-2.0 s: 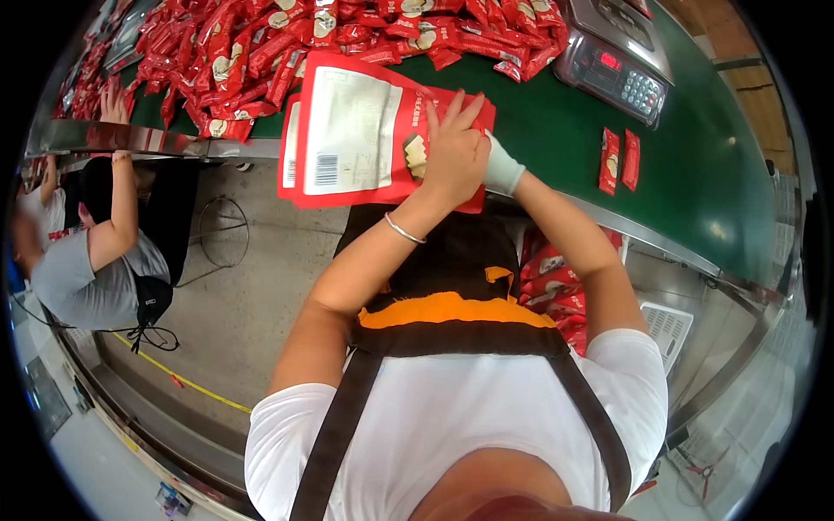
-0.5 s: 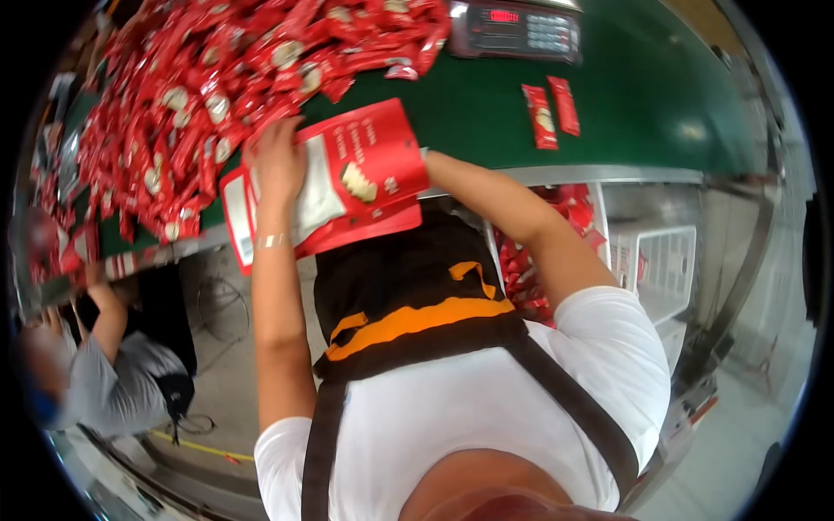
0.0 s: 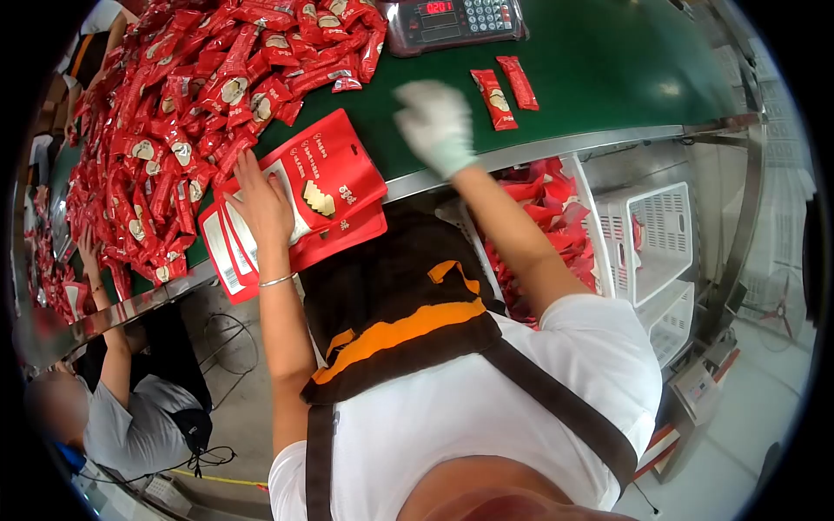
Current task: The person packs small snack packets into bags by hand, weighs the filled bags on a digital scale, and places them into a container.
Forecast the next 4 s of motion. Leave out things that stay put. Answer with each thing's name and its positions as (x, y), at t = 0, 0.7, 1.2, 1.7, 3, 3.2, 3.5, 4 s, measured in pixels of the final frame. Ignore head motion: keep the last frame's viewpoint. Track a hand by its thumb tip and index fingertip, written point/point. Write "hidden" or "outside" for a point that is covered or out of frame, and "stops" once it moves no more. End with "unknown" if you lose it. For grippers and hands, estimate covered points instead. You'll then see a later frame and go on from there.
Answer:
red pouch bag with white label: (310, 180) (302, 190) (297, 196) (303, 191) stops
pair of small red snack packets: (506, 91) (444, 111) hidden hidden hidden hidden hidden hidden
left hand: (271, 172)/(248, 147) (266, 174)/(244, 152) (281, 170)/(254, 145) (285, 169)/(268, 145) (282, 168)/(256, 142) (284, 170)/(264, 142) (287, 173)/(273, 145) (280, 172)/(264, 146)
right hand: (408, 118)/(409, 98) (468, 124)/(455, 96) (333, 194)/(313, 189) (338, 83)/(323, 56) (321, 195)/(300, 190) (330, 183)/(307, 171) (341, 139)/(335, 137) (393, 128)/(394, 111)

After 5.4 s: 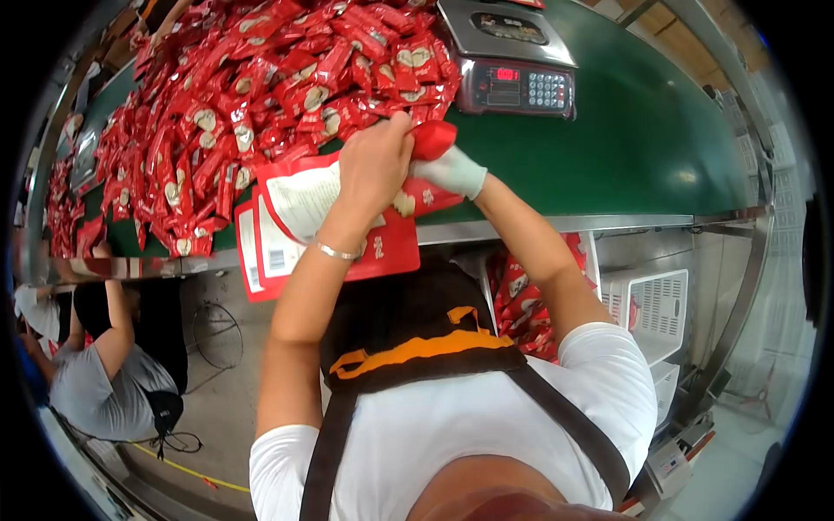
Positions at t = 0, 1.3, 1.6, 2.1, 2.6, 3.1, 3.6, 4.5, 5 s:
red pouch bag with white label: (352, 190) (536, 49) (654, 172) (576, 270) hidden hidden hidden hidden hidden
red pouch bag with white label: (332, 250) (332, 250) (332, 250) (332, 250) (332, 250) (332, 250) (325, 232) (326, 226) (322, 238)
bunch of small red snack packets: hidden hidden hidden hidden hidden hidden hidden (323, 153) (414, 215)
left hand: (402, 136)/(400, 117) (366, 239)/(364, 201) (364, 237)/(364, 202) (356, 257)/(369, 220) (388, 225)/(386, 198) (390, 233)/(392, 210) (398, 202)/(386, 193) (383, 212)/(375, 203) (380, 210)/(378, 210)
right hand: (404, 160)/(398, 140) (576, 92)/(549, 89) (664, 116)/(652, 117) (580, 277)/(585, 267) (598, 247)/(597, 252) (351, 79)/(360, 35) (437, 143)/(407, 130) (352, 148)/(318, 146) (440, 224)/(423, 192)

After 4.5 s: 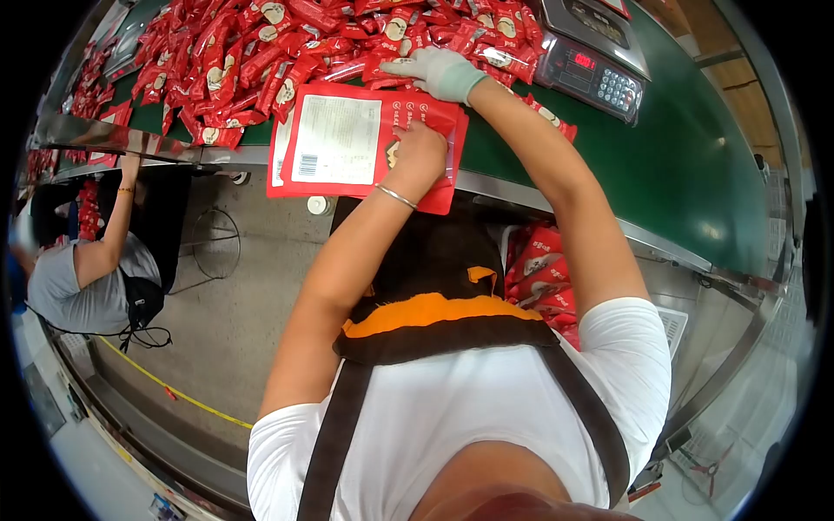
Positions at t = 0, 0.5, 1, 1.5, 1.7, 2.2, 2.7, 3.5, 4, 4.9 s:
red pouch bag with white label: (374, 141) (370, 144) (405, 144) (405, 147) (410, 142) (409, 141) (409, 140) (407, 145) stops
bunch of small red snack packets: (388, 73) (466, 157) hidden hidden hidden hidden hidden hidden hidden hidden
pair of small red snack packets: (550, 119) (550, 119) (550, 119) (550, 119) (550, 119) (559, 104) (531, 148) hidden hidden hidden
bunch of small red snack packets: hidden hidden hidden hidden hidden hidden hidden hidden (468, 55) (514, 139)
left hand: (432, 148)/(426, 138) (433, 142)/(431, 142) (432, 110)/(433, 100) (387, 98)/(388, 83) (398, 120)/(395, 86) (394, 117)/(392, 86) (394, 116)/(388, 85) (404, 119)/(397, 88) (404, 117)/(397, 87) (395, 116)/(390, 90)
right hand: (419, 76)/(386, 64) (489, 175)/(483, 138) (418, 147)/(406, 129) (426, 154)/(418, 144) (426, 157)/(419, 151) (556, 121)/(564, 96) (545, 167)/(545, 135) (520, 89)/(506, 61) (494, 75)/(461, 41) (529, 155)/(517, 118)

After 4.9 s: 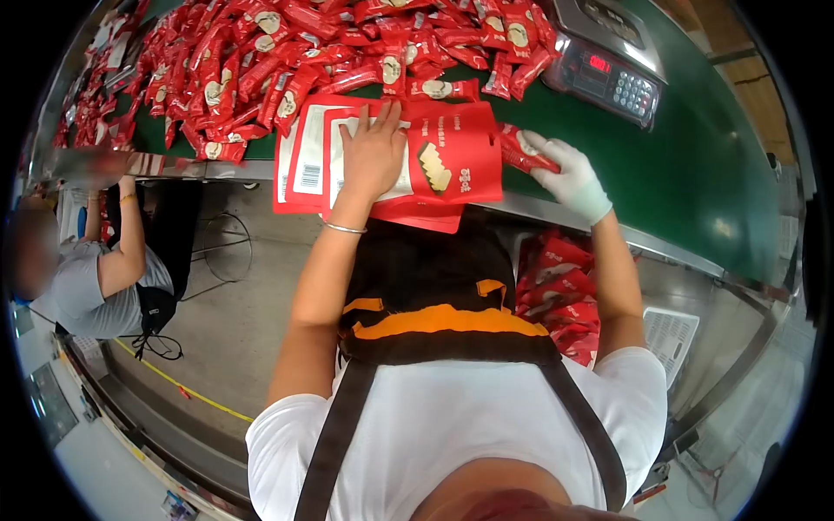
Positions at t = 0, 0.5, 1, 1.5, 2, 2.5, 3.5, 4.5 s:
red pouch bag with white label: (412, 159) (409, 152) (403, 162) (406, 168) (409, 170) (401, 171) (429, 127) (647, 19)
small red snack packet: (443, 90) (443, 90) (443, 90) (443, 90) (541, 147) hidden hidden hidden
left hand: (398, 127)/(391, 99) (400, 130)/(400, 99) (408, 136)/(403, 95) (410, 143)/(407, 109) (406, 138)/(403, 105) (434, 132)/(430, 117) (507, 106)/(506, 93) unknown
right hand: (539, 166)/(527, 127) (454, 141)/(442, 129) (434, 171)/(423, 156) (489, 133)/(492, 137) (544, 158)/(548, 150) (444, 166)/(431, 162) (483, 108)/(481, 87) (621, 135)/(606, 129)

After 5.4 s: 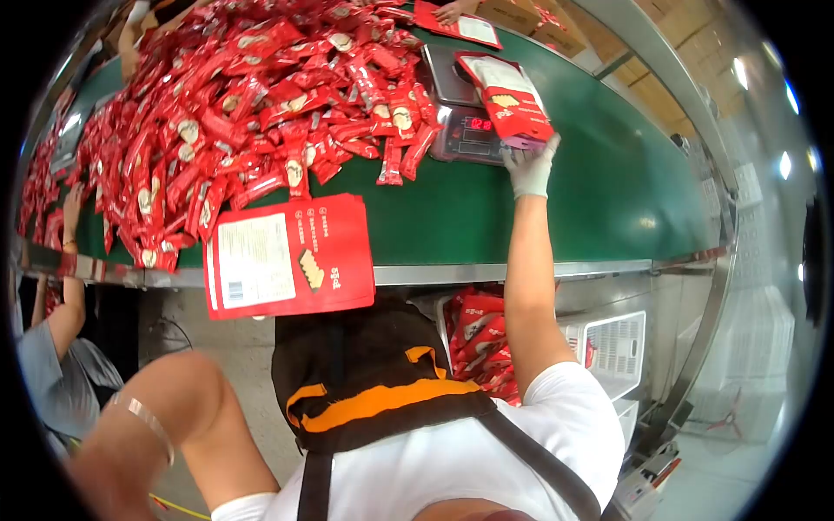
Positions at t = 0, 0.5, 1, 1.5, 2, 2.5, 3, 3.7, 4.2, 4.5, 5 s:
red pouch bag with white label: (506, 98) (615, 204) hidden hidden hidden hidden hidden hidden hidden hidden hidden
handful of small red snack packets: hidden hidden hidden hidden hidden (305, 132) (394, 182) (431, 189) (466, 205) stops
right hand: (560, 133)/(533, 129) (650, 195)/(643, 188) unknown

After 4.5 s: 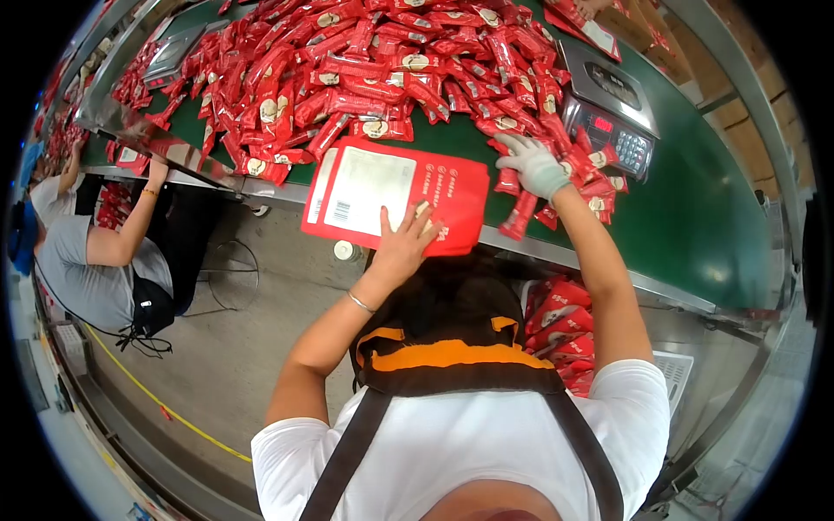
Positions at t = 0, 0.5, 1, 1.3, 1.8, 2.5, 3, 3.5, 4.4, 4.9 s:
red pouch bag with white label: (401, 198) (394, 196) (392, 193) (391, 193) (391, 193) (388, 189) (418, 199) (411, 192) stops
pair of small red snack packets: hidden (503, 173) (499, 184) (514, 195) (499, 202) (485, 209) hidden hidden hidden hidden
small red snack packet: hidden hidden hidden hidden (537, 212) (537, 212) (537, 212) (537, 212) (532, 192) hidden
pair of small red snack packets: hidden hidden hidden hidden hidden (561, 187) (561, 187) (561, 187) (561, 187) (535, 187)
left hand: (422, 248)/(441, 218) (457, 228)/(458, 206) (464, 196)/(445, 179) (450, 190)/(443, 181) (452, 185)/(446, 176) (446, 191)/(440, 192) (500, 201)/(494, 198) (414, 143)/(413, 143) (409, 168)/(405, 137) (411, 167)/(408, 139)
right hand: (518, 167)/(500, 161) (519, 163)/(528, 136) (497, 204)/(509, 170) (513, 211)/(523, 182) (503, 215)/(505, 185) (495, 228)/(491, 192) (434, 210)/(430, 197) (431, 198)/(428, 188) (536, 225)/(546, 201) (543, 209)/(551, 187)

